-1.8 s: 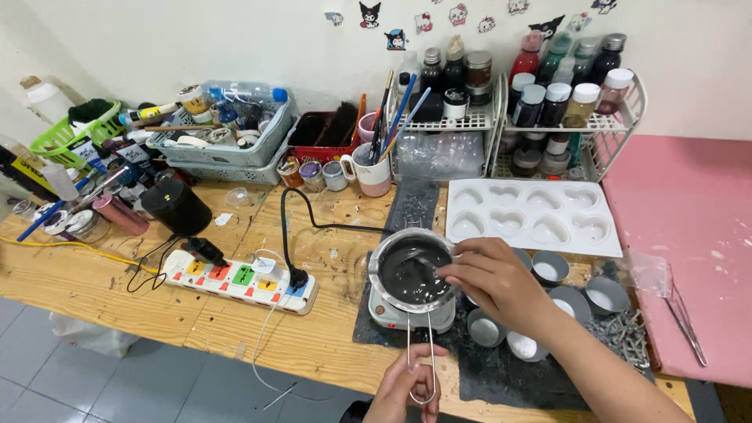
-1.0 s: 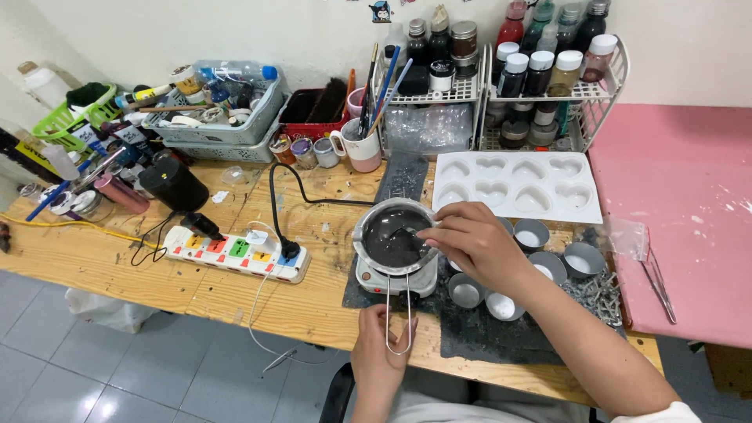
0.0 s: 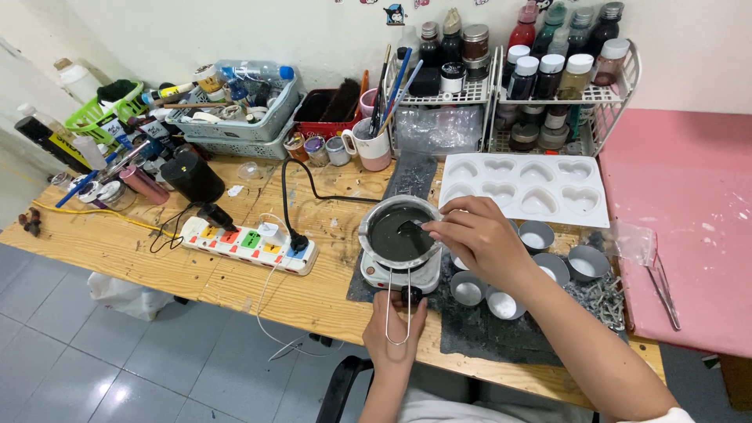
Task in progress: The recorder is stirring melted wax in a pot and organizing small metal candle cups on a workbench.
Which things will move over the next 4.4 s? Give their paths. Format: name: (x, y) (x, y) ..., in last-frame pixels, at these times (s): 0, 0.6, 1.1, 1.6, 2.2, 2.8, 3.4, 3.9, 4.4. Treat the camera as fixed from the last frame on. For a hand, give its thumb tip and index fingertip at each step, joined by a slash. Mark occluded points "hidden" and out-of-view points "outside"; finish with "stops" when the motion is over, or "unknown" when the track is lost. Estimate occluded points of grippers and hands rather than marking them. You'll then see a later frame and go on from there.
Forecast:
metal stirring spoon: (414, 227) (414, 225) (418, 226) (418, 225) (413, 216) (414, 218) (420, 215) (426, 222) (430, 222)
left hand: (424, 301)/(400, 301) (413, 298)/(404, 315) (423, 301)/(407, 321) (393, 299)/(431, 309) (367, 286)/(379, 305) (369, 286)/(380, 305) (369, 283)/(382, 305) (376, 286)/(393, 306) (385, 288)/(408, 307)
right hand: (439, 241)/(428, 227) (440, 237)/(430, 222) (448, 238)/(435, 224) (437, 237)/(428, 226) (455, 214)/(423, 211) (452, 220)/(420, 218) (465, 222)/(433, 216) (471, 231)/(437, 220) (479, 233)/(440, 221)

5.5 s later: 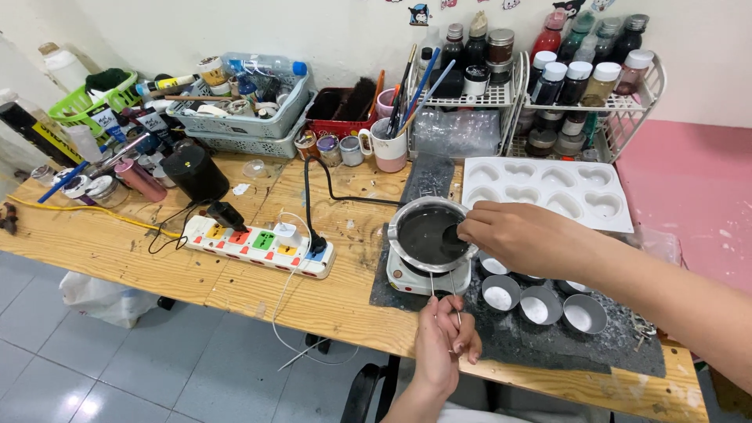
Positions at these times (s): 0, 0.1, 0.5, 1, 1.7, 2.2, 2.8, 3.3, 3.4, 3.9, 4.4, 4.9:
metal melting pot with wire handle: (431, 234) (431, 235) (432, 237) (436, 237) (440, 242) (440, 246) (435, 249) (438, 253) (439, 253) (442, 249) (441, 243) (438, 239)
metal stirring spoon: (454, 236) (450, 242) (461, 225) (477, 227) (501, 240) (477, 260) (469, 255) (431, 245) (429, 243) (433, 238) (454, 239) (426, 236)
left hand: (430, 297)/(460, 312) (432, 298)/(465, 309) (440, 299)/(477, 310) (453, 300)/(488, 305) (466, 300)/(502, 304) (466, 303)/(504, 308) (453, 306)/(487, 310) (442, 303)/(473, 318) (440, 303)/(470, 318) (427, 297)/(454, 313) (384, 283)/(403, 288) (365, 250)/(376, 246)
right hand: (486, 247)/(466, 234) (471, 252)/(464, 241) (488, 246)/(477, 234) (500, 254)/(494, 234) (527, 274)/(526, 255) (519, 305)/(509, 285) (482, 261)/(487, 251) (425, 213)/(435, 211) (418, 216)/(431, 215) (429, 214)/(440, 213) (446, 225)/(450, 217) (417, 224)/(419, 217)

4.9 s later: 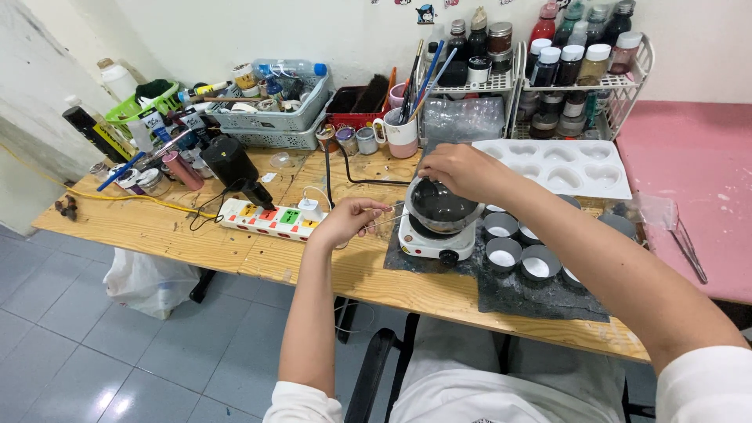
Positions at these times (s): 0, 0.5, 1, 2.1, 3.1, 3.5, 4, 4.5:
metal stirring spoon: (431, 184) (440, 181) (435, 191) (433, 194) (467, 180) (482, 201) (462, 194) (461, 204)
left hand: (379, 212)/(388, 210) (379, 209)/(388, 207) (380, 209)/(387, 207) (379, 211)/(389, 211) (428, 253)/(444, 252) (455, 252)/(477, 258) (453, 251)/(473, 252) (465, 255)/(478, 255)
right hand: (423, 174)/(425, 169) (439, 170)/(438, 164) (434, 183)/(428, 181) (437, 195)/(425, 194) (490, 179)/(483, 174) (495, 184)/(485, 188) (492, 198)/(485, 190) (479, 192)/(468, 194)

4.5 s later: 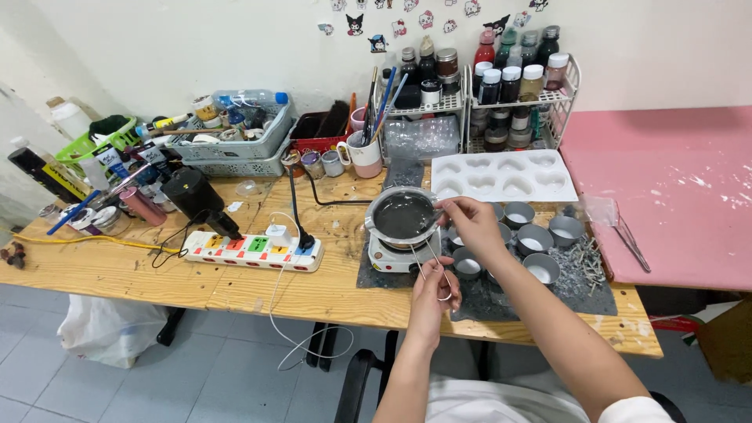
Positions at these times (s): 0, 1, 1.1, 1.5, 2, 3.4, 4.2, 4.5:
metal melting pot with wire handle: (404, 217) (406, 215) (405, 215) (408, 215) (407, 214) (413, 204) stops
metal stirring spoon: (430, 216) (427, 217) (428, 218) (425, 213) (427, 219) (445, 207) stops
left hand: (437, 264)/(451, 264) (436, 265)/(453, 268) (433, 265)/(452, 269) (424, 262)/(454, 268) (423, 263)/(452, 270) (546, 270)/(538, 245) (565, 252)/(549, 221) (571, 254)/(555, 218)
right hand: (445, 204)/(435, 206) (441, 212)/(434, 211) (444, 211)/(434, 210) (443, 218)/(440, 210) (449, 218)/(444, 212) (583, 244)/(583, 227) (573, 235)/(566, 220) (572, 229)/(570, 217)

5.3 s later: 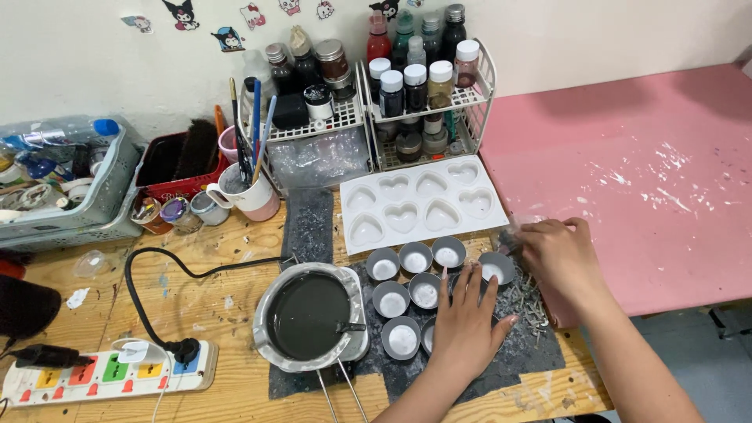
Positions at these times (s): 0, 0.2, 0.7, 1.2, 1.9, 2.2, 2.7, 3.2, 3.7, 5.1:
small clear plastic zip bag: (517, 236) (518, 237) (528, 230) (570, 242) (534, 330) (523, 331) (532, 355) (543, 359) (536, 356) (561, 386)
left hand: (515, 318)/(491, 279) (515, 320)/(491, 280) (515, 321)/(489, 279) (514, 316)/(487, 273) (527, 326)/(527, 318) (519, 325)/(525, 325) (543, 345)/(522, 363) (549, 359)/(539, 355) (538, 349)/(530, 349) (584, 421)/(567, 364)
right hand: (525, 253)/(520, 238) (529, 245)/(525, 235) (543, 236)/(541, 225) (602, 249)/(596, 240) (552, 335)/(550, 323) (554, 347)/(544, 329) (526, 387)/(537, 355) (540, 375)/(543, 359) (537, 368)/(529, 358) (602, 375)/(589, 388)

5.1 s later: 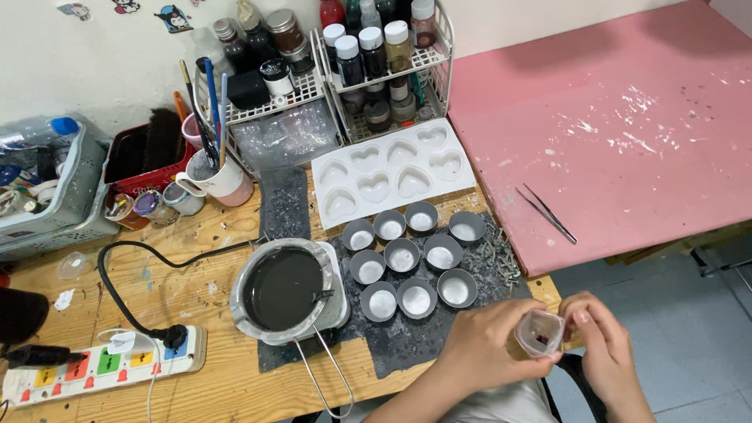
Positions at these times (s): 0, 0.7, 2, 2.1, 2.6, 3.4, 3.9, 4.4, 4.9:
small clear plastic zip bag: (538, 334) (541, 278) (515, 266) (534, 273) (503, 273) (547, 221) (507, 195) (494, 197) (491, 190)
left hand: (556, 362)/(539, 311) (522, 315)/(499, 260) (522, 298)/(490, 251) (522, 298)/(493, 252) (488, 254)/(488, 246) (446, 254)/(447, 244) (495, 235)/(471, 211) (465, 206)/(452, 183) (476, 220)/(463, 197)
right hand: (576, 319)/(564, 332) (577, 270)/(582, 247) (518, 310)/(533, 259) (517, 307)/(536, 268) (531, 296)/(528, 270) (584, 206)/(587, 201) (530, 171)/(537, 166) (510, 171)/(517, 163) (494, 180)/(507, 164)

